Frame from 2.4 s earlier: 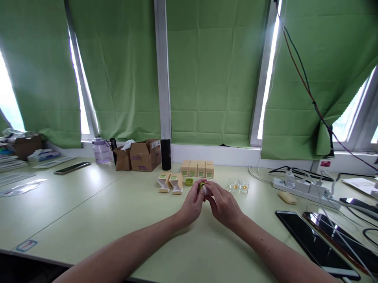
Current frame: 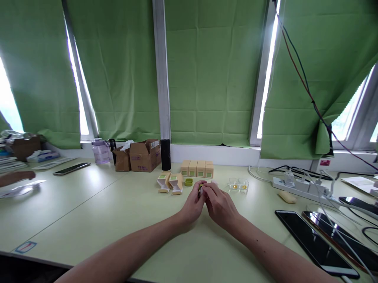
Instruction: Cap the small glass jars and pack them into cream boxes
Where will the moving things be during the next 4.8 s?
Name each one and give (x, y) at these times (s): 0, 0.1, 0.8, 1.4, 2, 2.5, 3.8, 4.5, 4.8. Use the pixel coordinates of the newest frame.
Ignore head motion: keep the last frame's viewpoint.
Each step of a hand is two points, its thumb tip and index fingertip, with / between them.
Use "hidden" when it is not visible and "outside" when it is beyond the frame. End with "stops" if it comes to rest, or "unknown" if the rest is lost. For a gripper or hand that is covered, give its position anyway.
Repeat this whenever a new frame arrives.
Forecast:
green lid with loop and white insert: (201, 189) (201, 189) (204, 188) (207, 185) (207, 190) (205, 188) (197, 177) stops
small clear glass jar: (243, 186) (243, 186) (243, 186) (243, 186) (243, 186) (243, 186) (243, 181) (215, 186) (213, 188)
left hand: (208, 190)/(209, 184) (208, 190)/(208, 184) (203, 183)/(206, 181) (199, 190)/(203, 179) (201, 194)/(208, 186) (204, 194)/(207, 182) (199, 178)/(199, 182) stops
right hand: (208, 195)/(200, 190) (208, 195)/(200, 190) (209, 195)/(206, 182) (210, 185)/(210, 182) (212, 183)/(207, 187) (212, 183)/(210, 193) (241, 179)/(242, 179) (220, 180)/(215, 179) (209, 195)/(212, 182)

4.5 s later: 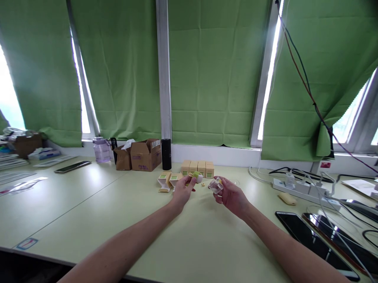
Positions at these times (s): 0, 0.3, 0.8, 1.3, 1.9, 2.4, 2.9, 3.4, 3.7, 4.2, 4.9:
green lid with loop and white insert: (197, 177) (198, 179) (202, 184) (204, 190) (206, 194) (205, 195) (205, 196) (205, 198) (206, 198) (211, 185) (209, 188)
small clear glass jar: (216, 186) (214, 188) (206, 201) (206, 204) (206, 205) (206, 204) (206, 204) (205, 205) (206, 205) (213, 189) (212, 191)
left hand: (198, 177)/(198, 180) (200, 179)/(200, 182) (204, 187)/(202, 182) (206, 193)/(204, 187) (208, 199)/(206, 193) (207, 202)/(206, 195) (205, 203)/(206, 194) (202, 194)/(203, 193) (203, 195)/(203, 195) (200, 184)/(203, 184) (205, 186)/(206, 187)
right hand: (221, 180)/(216, 179) (210, 195)/(213, 182) (207, 206)/(205, 192) (207, 212)/(207, 196) (207, 211)/(208, 199) (207, 211)/(208, 199) (207, 210)/(207, 199) (208, 205)/(208, 194) (208, 207)/(207, 196) (217, 185)/(212, 186) (217, 186)/(213, 185)

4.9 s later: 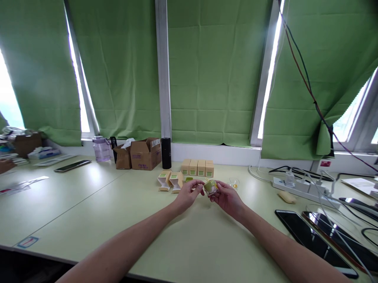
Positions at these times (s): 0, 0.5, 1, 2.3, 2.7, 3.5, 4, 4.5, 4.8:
green lid with loop and white insert: (209, 187) (204, 189) (203, 188) (204, 196) stops
small clear glass jar: (211, 190) (207, 192) (206, 190) (204, 203) stops
open cream box with green label: (176, 182) (176, 182) (176, 182) (176, 182) (178, 176) (177, 174) (188, 170) (215, 173) (217, 173)
left hand: (205, 185)/(205, 186) (210, 196)/(207, 188) (204, 197)/(204, 183) (207, 204)/(207, 197) (191, 188)/(189, 185) (188, 185)/(186, 187) (197, 188)/(197, 186) (210, 202)/(219, 190) (210, 205)/(215, 200)
right hand: (216, 185)/(213, 183) (209, 192)/(211, 183) (217, 182)/(216, 183) (213, 185)/(212, 187) (214, 185)/(212, 187) (213, 186)/(211, 187) (213, 184)/(213, 184) (216, 178)/(215, 176) (218, 179)/(217, 175)

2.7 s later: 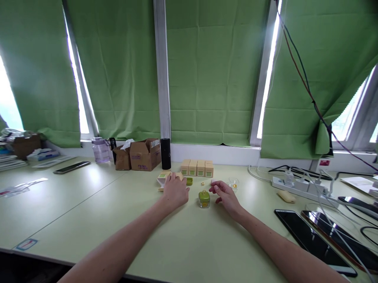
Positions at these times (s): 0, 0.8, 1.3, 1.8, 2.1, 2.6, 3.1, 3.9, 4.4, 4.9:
open cream box with green label: (177, 176) (176, 175) (187, 171) (214, 173) (216, 174) (215, 177) (211, 189) (200, 181) (201, 176) (202, 179)
left hand: (190, 188)/(188, 186) (187, 186)/(186, 188) (197, 188)/(196, 186) (209, 202)/(218, 190) (210, 205)/(214, 201) (205, 190)/(203, 178) (197, 188)/(201, 179) (200, 186)/(194, 175) (199, 179)/(195, 170) (200, 178)/(195, 171)
right hand: (213, 185)/(212, 187) (213, 186)/(211, 187) (213, 184)/(212, 184) (216, 178)/(215, 176) (217, 179)/(216, 176) (215, 186)/(213, 177) (212, 197)/(213, 176) (215, 190)/(215, 175) (214, 191)/(214, 176) (211, 195)/(208, 179)

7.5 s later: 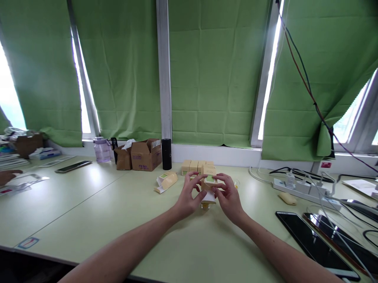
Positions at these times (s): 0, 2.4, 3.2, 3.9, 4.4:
open cream box with green label: (209, 182) (207, 179) (206, 177) (205, 175) (197, 174)
right hand: (214, 187)/(213, 179) (211, 191)/(209, 181) (212, 189)/(209, 181) (211, 190)/(207, 181) (208, 200)/(202, 182)

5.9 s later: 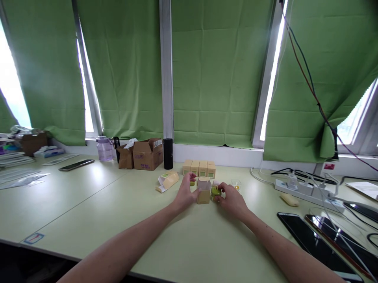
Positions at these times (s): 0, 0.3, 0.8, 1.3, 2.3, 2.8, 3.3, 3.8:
green lid with loop and white insert: (216, 190) (216, 190) (222, 178) (217, 179) (216, 181) (211, 188) (209, 191) (208, 196)
small clear glass jar: (216, 197) (216, 197) (219, 182) (214, 183) (213, 184) (207, 191) (206, 194) hidden
open cream box with green label: (204, 193) (204, 193) (205, 196) (209, 201) (208, 203) stops
left hand: (200, 190)/(197, 178) (200, 186)/(203, 184) (199, 186)/(203, 179) (206, 188)/(208, 183) (196, 192)/(205, 185) stops
right hand: (219, 197)/(218, 191) (219, 196)/(218, 191) (220, 184)/(222, 178) (218, 185)/(220, 176) (218, 186)/(219, 178) (215, 195)/(212, 188) (214, 190)/(211, 190) (211, 192)/(210, 195)

